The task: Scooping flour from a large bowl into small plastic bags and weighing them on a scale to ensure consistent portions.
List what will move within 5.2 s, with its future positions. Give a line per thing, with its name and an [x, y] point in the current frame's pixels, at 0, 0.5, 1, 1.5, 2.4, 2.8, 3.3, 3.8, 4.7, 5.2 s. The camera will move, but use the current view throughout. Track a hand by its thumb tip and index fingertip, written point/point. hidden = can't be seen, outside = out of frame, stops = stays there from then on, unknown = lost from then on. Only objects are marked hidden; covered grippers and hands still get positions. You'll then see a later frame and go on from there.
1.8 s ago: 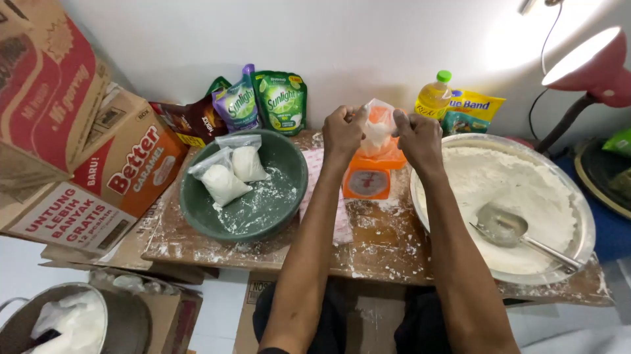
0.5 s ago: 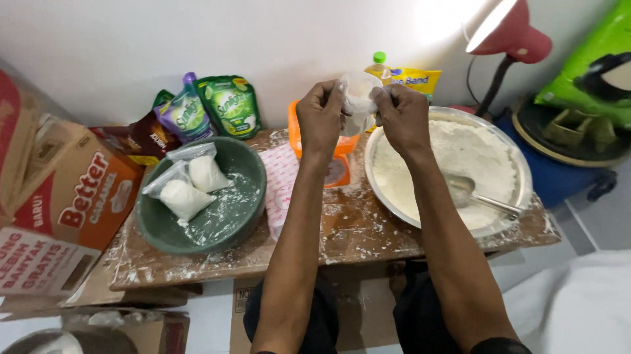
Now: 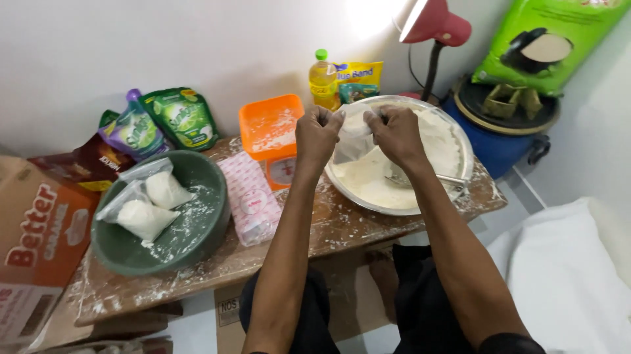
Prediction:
small open plastic bag of flour: [353, 136] [394, 161] [388, 163] [380, 164] [385, 164] [388, 166] [397, 164] [401, 162] [401, 158] [399, 164]
metal flour scoop: [412, 177] [412, 177] [412, 177] [416, 171] [421, 160] [436, 148] [445, 163] [419, 158] [443, 158] [422, 173]
left hand: [340, 113]/[336, 122] [386, 147]/[386, 141] [385, 140]/[385, 146] [378, 143]/[377, 148] [384, 144]/[382, 148] [387, 145]/[385, 148] [398, 145]/[396, 153] [402, 150]/[401, 151] [394, 144]/[396, 145] [395, 141]/[397, 143]
right hand: [367, 113]/[370, 132] [406, 143]/[405, 154] [424, 159]/[427, 163] [426, 172]/[427, 175] [429, 174]/[434, 173] [447, 164]/[453, 166] [461, 174]/[470, 180] [418, 140]/[422, 143] [459, 167]/[463, 169] [435, 177]/[437, 175]

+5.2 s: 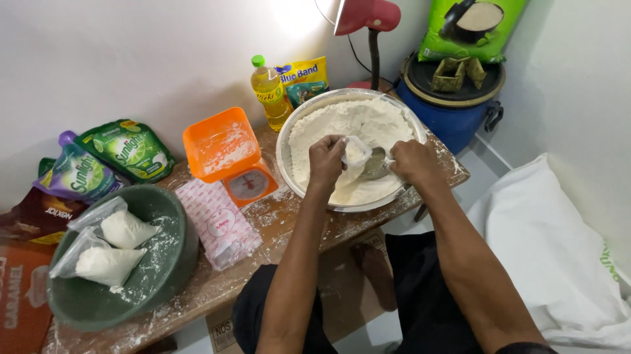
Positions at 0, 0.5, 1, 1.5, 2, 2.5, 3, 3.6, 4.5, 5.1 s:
small open plastic bag of flour: [353, 160] [356, 161] [356, 162] [352, 152] [341, 145] [305, 137] [221, 118] [215, 134] [207, 145] [207, 145]
left hand: [344, 139]/[347, 139] [348, 140]/[350, 141] [348, 140]/[350, 140] [339, 139]/[332, 128] [327, 128]/[322, 124] [285, 120]/[280, 115] [184, 104]/[178, 98] [185, 127]/[184, 123] [181, 196]/[193, 201] [198, 212]/[204, 209]
right hand: [392, 165]/[395, 163] [392, 170]/[394, 166] [368, 155]/[372, 162] [365, 142]/[365, 150] [357, 129]/[361, 140] [320, 117]/[327, 129] [234, 89]/[242, 101] [227, 115]/[236, 121] [265, 153]/[271, 161] [272, 169]/[273, 176]

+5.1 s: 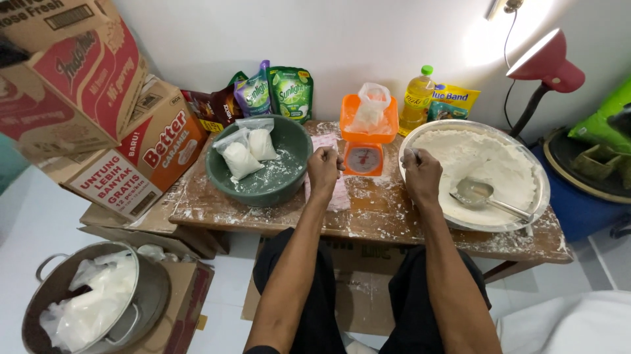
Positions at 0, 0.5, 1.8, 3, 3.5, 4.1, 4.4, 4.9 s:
small open plastic bag of flour: [371, 109] [371, 109] [375, 106] [424, 113] [455, 158] [468, 180] [471, 181] [464, 174]
left hand: [333, 153]/[338, 153] [334, 144]/[339, 149] [366, 93]/[368, 97] [414, 96]/[414, 101] [446, 140]/[442, 141] [472, 163]/[469, 163] [473, 162]/[469, 163] [462, 156]/[459, 159]
right hand: [408, 149]/[403, 155] [404, 146]/[401, 153] [384, 101]/[387, 114] [441, 105]/[437, 120] [476, 146]/[470, 158] [486, 171]/[483, 179] [485, 174]/[482, 181] [491, 195]/[500, 197]

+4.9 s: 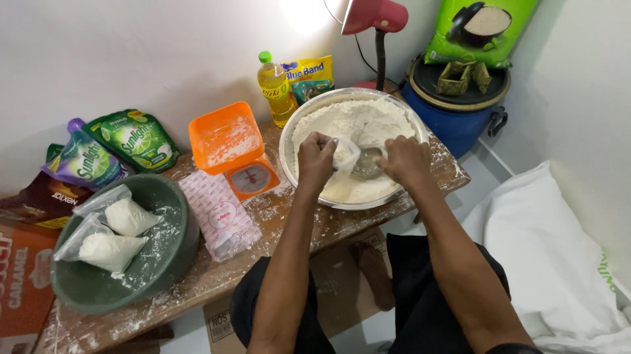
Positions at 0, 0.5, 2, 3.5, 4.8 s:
small open plastic bag of flour: [343, 158] [341, 159] [359, 157] [365, 154] [359, 160]
metal flour scoop: [376, 163] [374, 158] [408, 146] [379, 145] [382, 161]
left hand: [333, 141]/[333, 145] [330, 142]/[329, 145] [351, 141]/[348, 149] [359, 143]/[358, 145] [355, 139]/[354, 142]
right hand: [379, 163]/[388, 160] [385, 163]/[388, 165] [432, 158]/[451, 168] [395, 126]/[401, 146] [382, 153]/[389, 155]

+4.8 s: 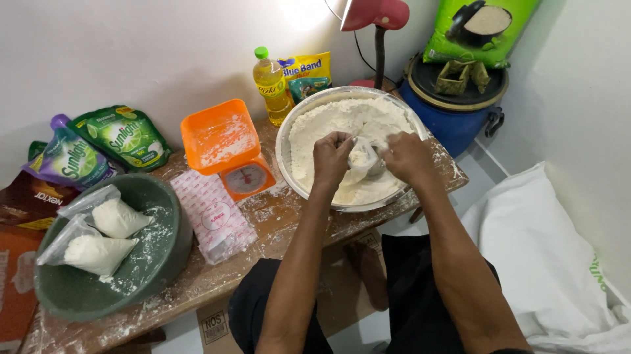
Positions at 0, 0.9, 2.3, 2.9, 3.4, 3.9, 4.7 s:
small open plastic bag of flour: [358, 160] [355, 153] [252, 120] [211, 125] [212, 131] [208, 135] [208, 135]
left hand: [354, 139]/[354, 141] [343, 144]/[338, 143] [219, 105]/[220, 91] [177, 111]/[177, 105] [166, 120]/[174, 125] [184, 175]/[190, 180] [208, 202]/[214, 203]
right hand: [381, 153]/[388, 155] [367, 131]/[366, 145] [266, 97]/[272, 118] [216, 105]/[225, 118] [218, 112]/[235, 130] [249, 154]/[260, 167] [276, 177]/[280, 180]

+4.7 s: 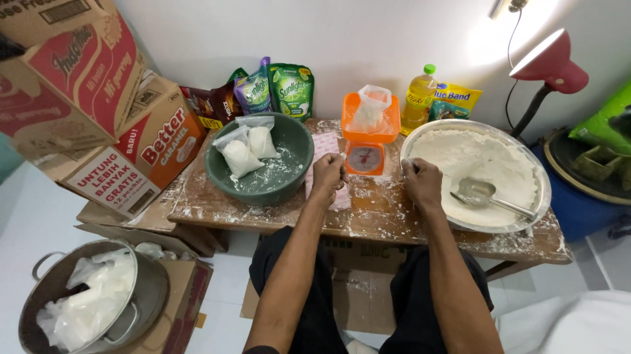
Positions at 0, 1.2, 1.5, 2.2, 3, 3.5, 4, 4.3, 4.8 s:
small open plastic bag of flour: [371, 109] [375, 107] [375, 108] [405, 98] [450, 164] [473, 183] [465, 183] [468, 188] [468, 189]
metal flour scoop: [486, 196] [486, 196] [486, 196] [486, 196] [486, 196] [486, 196] [483, 198] [501, 198] [511, 191]
left hand: [342, 157]/[344, 160] [368, 89]/[364, 100] [362, 95]/[366, 100] [395, 80]/[400, 83] [449, 146]/[449, 138] [479, 164]/[474, 169] [471, 164]/[467, 167] [474, 168]/[470, 172] [474, 170]/[468, 173]
right hand: [404, 162]/[403, 167] [387, 94]/[385, 113] [383, 98]/[382, 113] [424, 85]/[418, 101] [471, 149]/[466, 159] [493, 176]/[488, 185] [495, 205]/[496, 205] [521, 206]/[515, 211] [525, 202]/[520, 208]

